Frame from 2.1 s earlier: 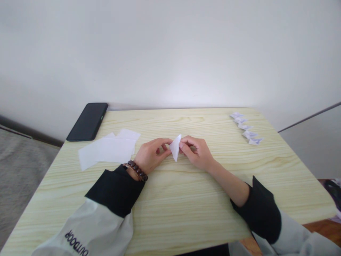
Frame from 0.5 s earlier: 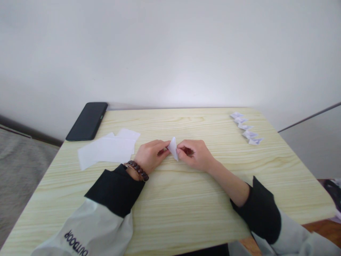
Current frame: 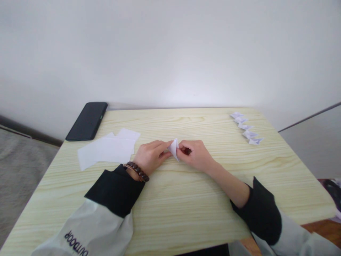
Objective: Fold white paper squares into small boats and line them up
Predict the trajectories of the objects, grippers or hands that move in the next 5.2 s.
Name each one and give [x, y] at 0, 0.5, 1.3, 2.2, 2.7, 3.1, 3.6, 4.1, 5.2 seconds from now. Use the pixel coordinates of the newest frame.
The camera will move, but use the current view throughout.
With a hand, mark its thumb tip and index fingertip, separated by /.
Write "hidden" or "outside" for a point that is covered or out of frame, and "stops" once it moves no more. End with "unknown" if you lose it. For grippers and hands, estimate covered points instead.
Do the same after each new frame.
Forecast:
left hand: [172, 153]/[174, 145] [171, 144]/[171, 139] [173, 144]/[175, 147] [172, 144]/[176, 143] [171, 143]/[174, 141] [172, 143]/[173, 139] [171, 143]/[173, 141] [171, 143]/[173, 144] [174, 145]/[174, 143]
right hand: [177, 151]/[181, 156] [180, 147]/[179, 147] [179, 149]/[177, 152] [180, 146]/[178, 146] [178, 145]/[180, 149] [178, 147]/[180, 151] [178, 148]/[178, 152] [178, 148]/[178, 151] [181, 142]/[182, 150]

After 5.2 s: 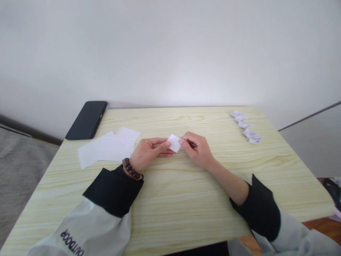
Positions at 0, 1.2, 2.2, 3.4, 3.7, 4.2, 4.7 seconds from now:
folded white paper: [174, 144] [171, 141] [171, 151] [170, 141] [167, 142] stops
left hand: [173, 144]/[174, 142] [176, 147]/[171, 141] [175, 144]/[174, 149] [173, 147]/[169, 134] [173, 150]/[171, 146] [169, 141]/[169, 151] [174, 150]/[171, 150]
right hand: [181, 141]/[182, 149] [180, 141]/[180, 148] [177, 149]/[179, 154] [179, 142]/[179, 149] [176, 146]/[176, 150] [177, 144]/[177, 149] [176, 148]/[176, 153]

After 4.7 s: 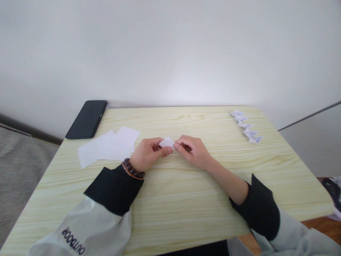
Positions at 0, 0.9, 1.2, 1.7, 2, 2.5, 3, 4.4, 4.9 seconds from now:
left hand: [174, 149]/[172, 150] [168, 147]/[170, 146] [167, 146]/[170, 147] [168, 147]/[170, 146] [169, 147]/[171, 147] [169, 145]/[169, 145] [169, 144]/[169, 141] [170, 142]/[168, 140] [169, 139]/[169, 141]
right hand: [176, 147]/[176, 152] [179, 145]/[175, 139] [179, 148]/[173, 143] [176, 145]/[173, 145] [175, 146]/[173, 146] [176, 146]/[176, 148] [176, 143]/[175, 143] [173, 146]/[174, 149] [175, 145]/[181, 151]

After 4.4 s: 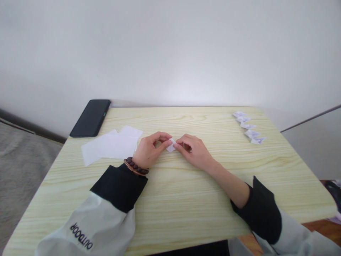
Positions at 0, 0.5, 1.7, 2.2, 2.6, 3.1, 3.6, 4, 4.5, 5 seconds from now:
folded white paper: [172, 146] [172, 143] [171, 146] [173, 144] [172, 144] [172, 148] [175, 154] [172, 142] [171, 146] [170, 143]
left hand: [172, 142]/[171, 140] [171, 139]/[172, 140] [175, 145]/[174, 146] [173, 141]/[172, 142] [172, 141]/[171, 145] [174, 148]/[173, 150] [177, 153]/[170, 160] [175, 147]/[172, 155] [171, 143]/[172, 156] [174, 146]/[174, 153]
right hand: [175, 146]/[177, 148] [177, 145]/[183, 151] [176, 148]/[177, 153] [178, 145]/[179, 151] [178, 145]/[180, 151] [178, 148]/[178, 152] [178, 148]/[180, 154] [180, 144]/[182, 152] [178, 150]/[179, 155] [179, 149]/[180, 155]

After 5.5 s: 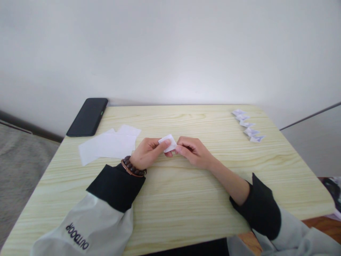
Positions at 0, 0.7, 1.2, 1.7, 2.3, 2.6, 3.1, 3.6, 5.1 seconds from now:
folded white paper: [168, 143] [170, 144] [169, 141] [171, 144] [171, 142] stops
left hand: [172, 142]/[171, 155] [172, 143]/[173, 155] [174, 145]/[171, 154] [173, 147]/[171, 151] [172, 141]/[168, 144] [173, 142]/[170, 141] [170, 140]/[170, 139] [166, 142]/[169, 141] [167, 142]/[168, 143]
right hand: [176, 149]/[179, 155] [177, 148]/[182, 156] [177, 147]/[182, 155] [178, 143]/[178, 147] [177, 148]/[179, 153] [178, 145]/[181, 154] [180, 139]/[178, 137] [176, 144]/[174, 145] [177, 141]/[176, 143]

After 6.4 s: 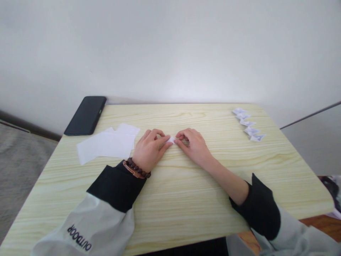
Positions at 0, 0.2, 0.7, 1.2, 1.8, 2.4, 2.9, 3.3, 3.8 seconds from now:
left hand: [170, 143]/[170, 138] [170, 143]/[170, 139] [170, 143]/[168, 142] [172, 142]/[170, 140] [168, 140]/[165, 151] [169, 142]/[166, 156] [167, 142]/[170, 139] [169, 143]/[168, 142] [170, 148]/[171, 147]
right hand: [175, 141]/[177, 139] [175, 141]/[177, 137] [174, 143]/[175, 140] [175, 141]/[177, 148] [179, 145]/[176, 153] [179, 147]/[179, 160] [178, 144]/[176, 141] [178, 145]/[176, 144] [178, 150]/[175, 148]

